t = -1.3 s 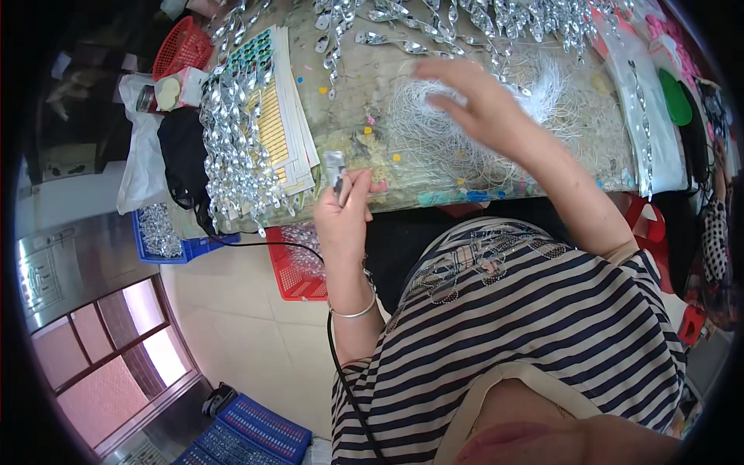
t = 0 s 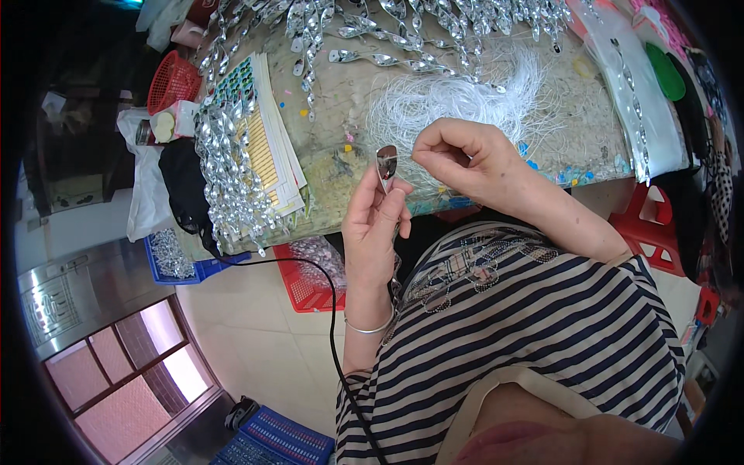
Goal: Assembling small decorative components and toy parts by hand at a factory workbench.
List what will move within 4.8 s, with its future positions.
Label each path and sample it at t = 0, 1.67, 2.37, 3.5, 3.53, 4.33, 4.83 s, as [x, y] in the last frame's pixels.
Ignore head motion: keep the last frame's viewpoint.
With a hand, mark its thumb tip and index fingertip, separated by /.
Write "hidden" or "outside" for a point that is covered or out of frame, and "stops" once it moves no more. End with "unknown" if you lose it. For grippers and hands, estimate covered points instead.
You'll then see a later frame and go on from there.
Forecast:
twisted silver strip: [387, 177] [396, 202] hidden hidden hidden [348, 269] [356, 264]
thin white string: [402, 156] [405, 172] [419, 186] [406, 191] [404, 190] [412, 190] [429, 184]
left hand: [399, 191]/[382, 157] [414, 210]/[397, 168] [413, 207]/[411, 185] [394, 202]/[395, 192] [397, 202]/[398, 192] [408, 199]/[412, 189] [418, 195]/[422, 187]
right hand: [424, 161]/[423, 159] [410, 180]/[405, 154] [400, 189]/[402, 188] [418, 187]/[418, 184] [417, 186]/[416, 183] [420, 182]/[419, 179] [446, 181]/[438, 173]

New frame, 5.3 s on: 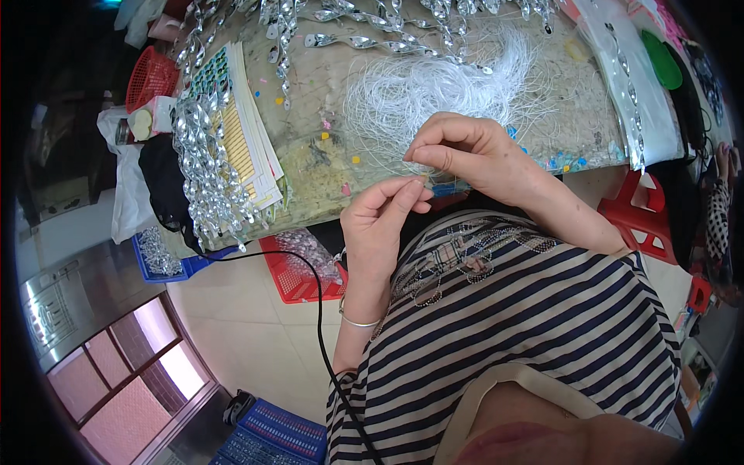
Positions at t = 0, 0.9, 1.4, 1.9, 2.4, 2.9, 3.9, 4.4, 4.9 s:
twisted silver strip: [341, 256] [338, 257] [339, 258] [338, 259] [339, 258] [338, 257] [331, 267] [335, 268] [339, 268]
thin white string: [416, 171] [415, 176] [410, 184] [409, 170] [416, 171] [413, 180] [387, 181] [397, 184] [405, 185]
left hand: [414, 187]/[418, 179] [412, 189]/[418, 184] [416, 192]/[420, 187] [407, 183]/[409, 170] [404, 187]/[406, 178] [407, 190]/[411, 184] [386, 191]/[391, 185] [388, 191]/[389, 189] [399, 192]/[401, 194]
right hand: [422, 157]/[414, 159] [421, 169]/[415, 167] [420, 180]/[412, 177] [418, 166]/[413, 166] [428, 157]/[413, 160] [426, 177]/[419, 171] [408, 195]/[405, 189] [410, 181]/[412, 175] [399, 177]/[398, 178]

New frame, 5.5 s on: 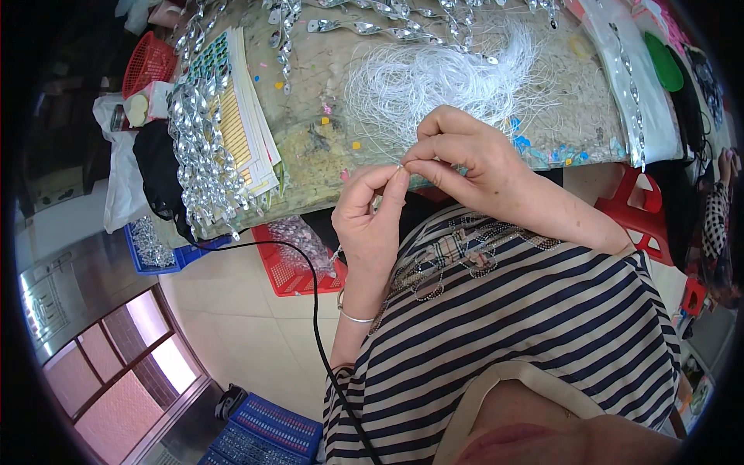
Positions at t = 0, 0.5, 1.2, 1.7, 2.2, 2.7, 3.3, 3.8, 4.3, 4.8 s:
twisted silver strip: [339, 250] [338, 248] [336, 250] [336, 253] [325, 261] [405, 212] [188, 145] hidden hidden hidden
thin white string: [400, 165] [400, 167] [400, 167] [405, 169] [435, 128] [461, 97] hidden hidden hidden hidden
twisted silver strip: [286, 38] [286, 38] [286, 38] [286, 38] [286, 38] [286, 38] [286, 38] [286, 38] [285, 33] [311, 43]
left hand: [401, 178]/[399, 172] [399, 177]/[400, 169] [397, 179]/[398, 172] [406, 181]/[404, 171] [404, 198]/[405, 191] [404, 230]/[407, 214] [208, 153]/[197, 148] [296, 184]/[280, 167] [333, 194]/[329, 181] [329, 200]/[326, 182]
right hand: [419, 172]/[417, 160] [416, 169]/[415, 161] [414, 169]/[408, 164] [413, 165]/[414, 167] [469, 65]/[472, 79] [511, 18]/[501, 26] [431, 118]/[423, 123] [292, 69]/[305, 65] [291, 64]/[302, 71] [317, 96]/[328, 100]

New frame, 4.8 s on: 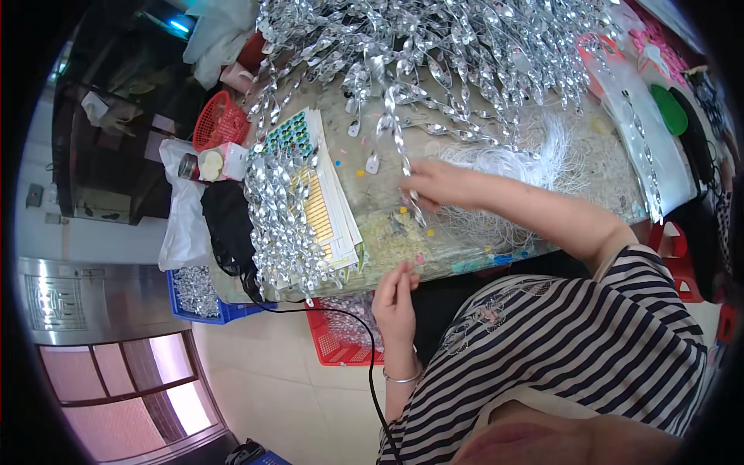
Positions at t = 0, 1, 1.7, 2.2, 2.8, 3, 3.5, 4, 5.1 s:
twisted silver strip: [399, 142] [443, 271] [430, 280] [431, 280] [428, 279] [424, 279] [421, 278] [418, 278] [414, 279]
left hand: [404, 277]/[402, 261] [444, 284]/[443, 262] [436, 294]/[437, 277] [437, 292]/[442, 281] [434, 291]/[438, 277] [431, 292]/[434, 275] [426, 291]/[430, 279] [424, 292]/[427, 276] [420, 291]/[425, 280]
right hand: [401, 187]/[407, 191] [423, 143]/[421, 137] [428, 134]/[430, 134] [425, 145]/[428, 141] [430, 140]/[424, 138] [425, 143]/[427, 139] [421, 139]/[423, 134] [416, 144]/[418, 140] [415, 153]/[418, 152]

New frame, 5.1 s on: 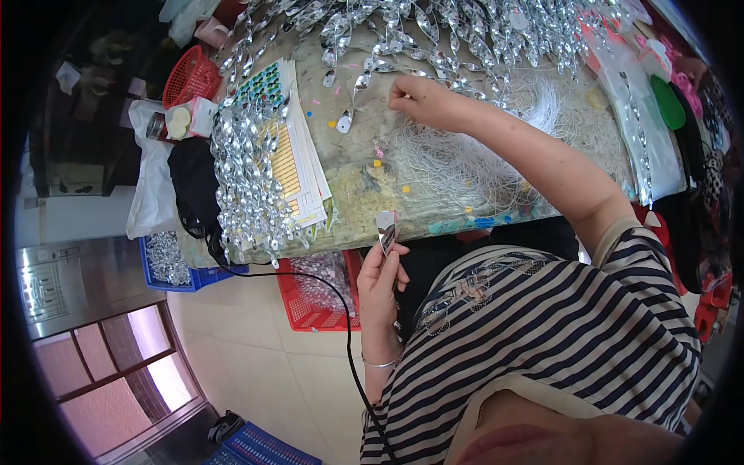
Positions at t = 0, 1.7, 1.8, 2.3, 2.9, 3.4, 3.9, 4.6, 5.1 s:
twisted silver strip: [387, 239] [421, 219] [421, 216] [420, 206] [416, 206] [420, 208] [435, 217] [384, 318] [397, 297]
thin white string: hidden [446, 207] [449, 221] [451, 193] [445, 199] [445, 195] [440, 197] hidden hidden
left hand: [393, 253]/[399, 241] [436, 225]/[433, 218] [439, 223]/[436, 214] [425, 220]/[427, 198] [430, 228]/[411, 195] [432, 229]/[415, 195] [446, 236]/[428, 199] [457, 245]/[458, 213] [473, 236]/[477, 227]
right hand: [393, 105]/[397, 104] [465, 209]/[459, 194] [465, 229]/[459, 219] [474, 198]/[471, 201] [465, 206]/[469, 209] [465, 204]/[471, 206] [458, 204]/[462, 203] [471, 206]/[468, 206] [469, 220]/[467, 218]

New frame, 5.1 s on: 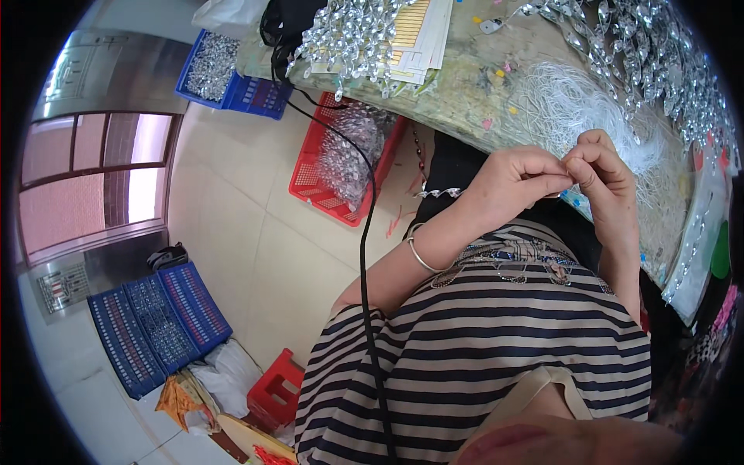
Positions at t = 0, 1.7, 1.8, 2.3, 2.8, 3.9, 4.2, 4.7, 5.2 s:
twisted silver strip: [451, 193] [483, 178] [482, 179] [481, 181] [480, 182] [472, 184] [470, 185] hidden hidden
left hand: [560, 184]/[566, 181] [565, 181]/[569, 179] [564, 181]/[569, 182] [561, 187]/[565, 187] [561, 184]/[565, 186] [559, 183]/[564, 180] [558, 170]/[560, 165] [555, 172]/[558, 167] [554, 184]/[559, 177]
right hand: [571, 166]/[569, 163] [585, 171]/[577, 164] [592, 167]/[583, 163] [598, 166]/[595, 155] [607, 160]/[596, 155] [578, 182]/[573, 175] [580, 178]/[575, 169] [600, 168]/[581, 162] [589, 178]/[573, 171]

